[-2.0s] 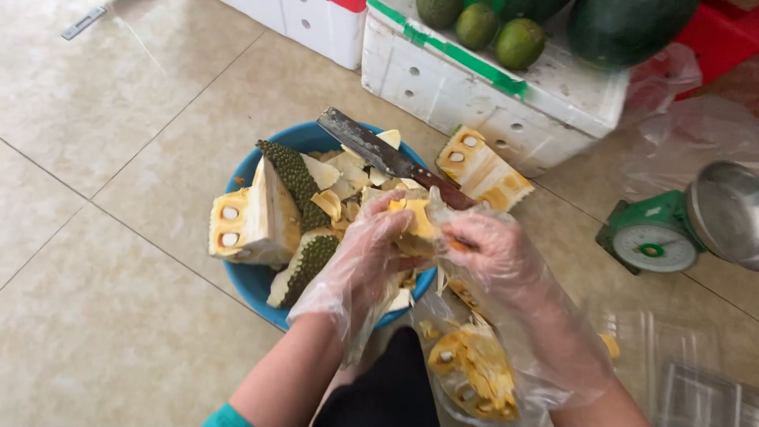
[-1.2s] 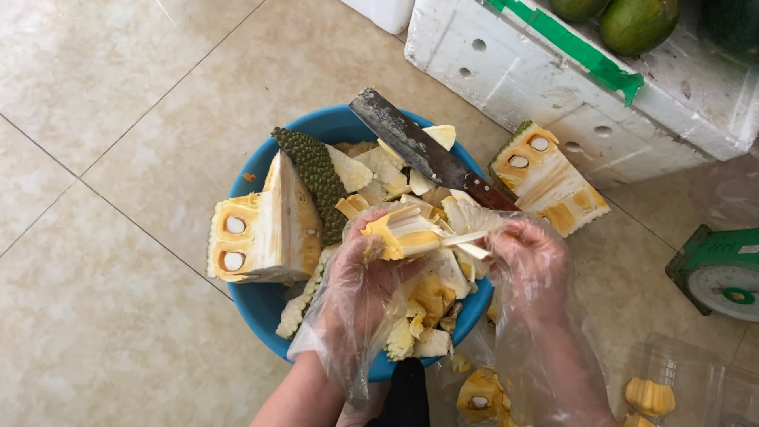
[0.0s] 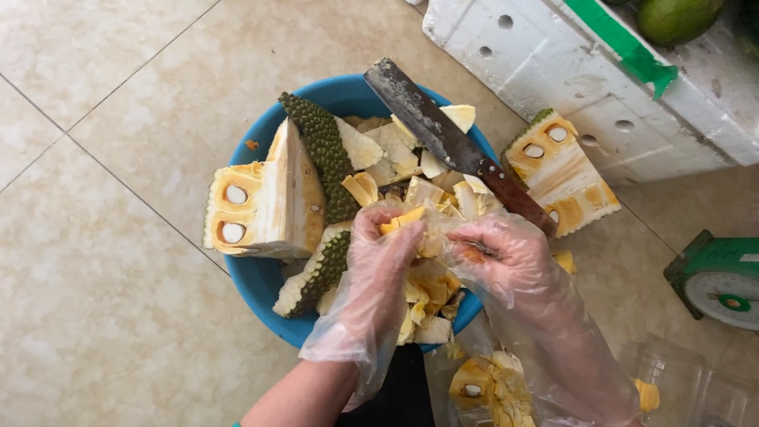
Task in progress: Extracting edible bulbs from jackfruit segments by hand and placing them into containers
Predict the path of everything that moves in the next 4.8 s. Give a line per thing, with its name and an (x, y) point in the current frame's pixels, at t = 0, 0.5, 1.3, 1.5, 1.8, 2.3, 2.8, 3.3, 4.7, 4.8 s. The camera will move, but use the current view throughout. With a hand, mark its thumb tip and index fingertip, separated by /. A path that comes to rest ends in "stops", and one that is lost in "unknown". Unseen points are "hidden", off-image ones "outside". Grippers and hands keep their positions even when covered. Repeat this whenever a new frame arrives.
yellow jackfruit bulb with white fibres: (408, 225) (403, 221) (404, 228) (410, 229) (419, 234) (420, 250) (419, 256) (429, 263) (422, 257) (420, 255)
left hand: (430, 219)/(404, 212) (422, 217)/(394, 207) (376, 221)/(381, 207) (411, 243)/(402, 208) (419, 237)/(408, 210) (409, 261)/(420, 232) (417, 270)/(420, 240) (425, 274)/(436, 234) (407, 266)/(414, 220) (404, 264)/(409, 219)
right hand: (441, 253)/(446, 231) (442, 249)/(445, 233) (435, 262)/(434, 209) (440, 261)/(435, 228) (445, 273)/(438, 244) (462, 276)/(452, 247) (435, 272)/(442, 267) (460, 266)/(452, 259) (464, 256)/(476, 220) (470, 252)/(474, 218)

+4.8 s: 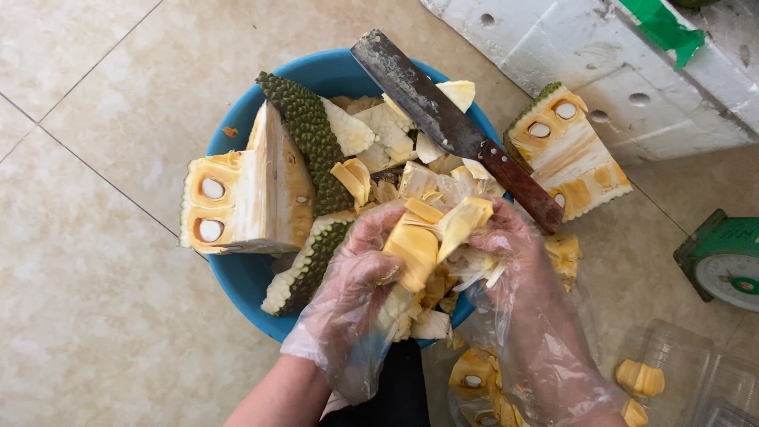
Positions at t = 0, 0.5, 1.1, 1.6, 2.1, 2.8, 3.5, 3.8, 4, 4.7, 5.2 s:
yellow jackfruit bulb with white fibres: (415, 249) (420, 254) (411, 249) (395, 250) (401, 255) (406, 261) (401, 249) (404, 264) (400, 254) (403, 270) (406, 263)
left hand: (397, 261)/(403, 211) (415, 275)/(410, 214) (425, 279)/(414, 229) (410, 287)/(398, 234) (424, 303)/(404, 244) (434, 307)/(415, 246) (423, 279)/(408, 232) (435, 307)/(422, 249) (416, 290)/(402, 242) (421, 299)/(401, 194) (424, 301)/(393, 238)
right hand: (469, 246)/(474, 208) (446, 254)/(462, 212) (446, 268)/(464, 231) (440, 255)/(444, 207) (448, 264)/(435, 251) (448, 248)/(447, 240) (435, 260)/(428, 258) (458, 257)/(445, 242) (449, 292)/(430, 219) (419, 278)/(415, 261) (438, 273)/(432, 262)

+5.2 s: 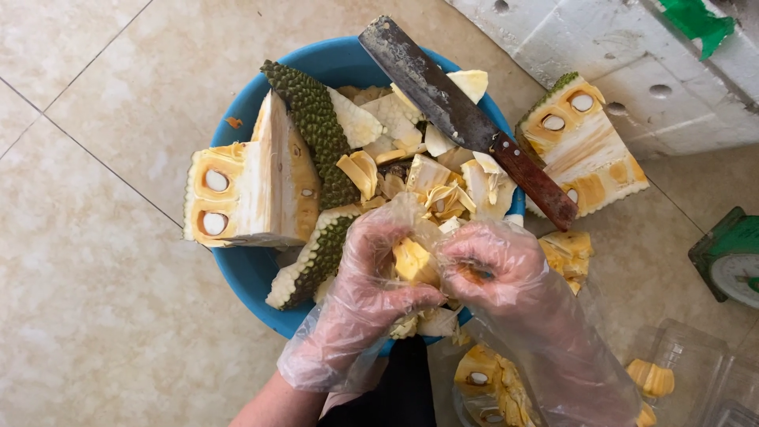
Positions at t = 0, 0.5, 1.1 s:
yellow jackfruit bulb with white fibres: (414, 261) (410, 251) (407, 245)
left hand: (433, 300)/(401, 234) (421, 282)/(393, 220) (391, 266)/(396, 213)
right hand: (447, 271)/(441, 259) (448, 273)/(438, 247) (474, 248)/(470, 227)

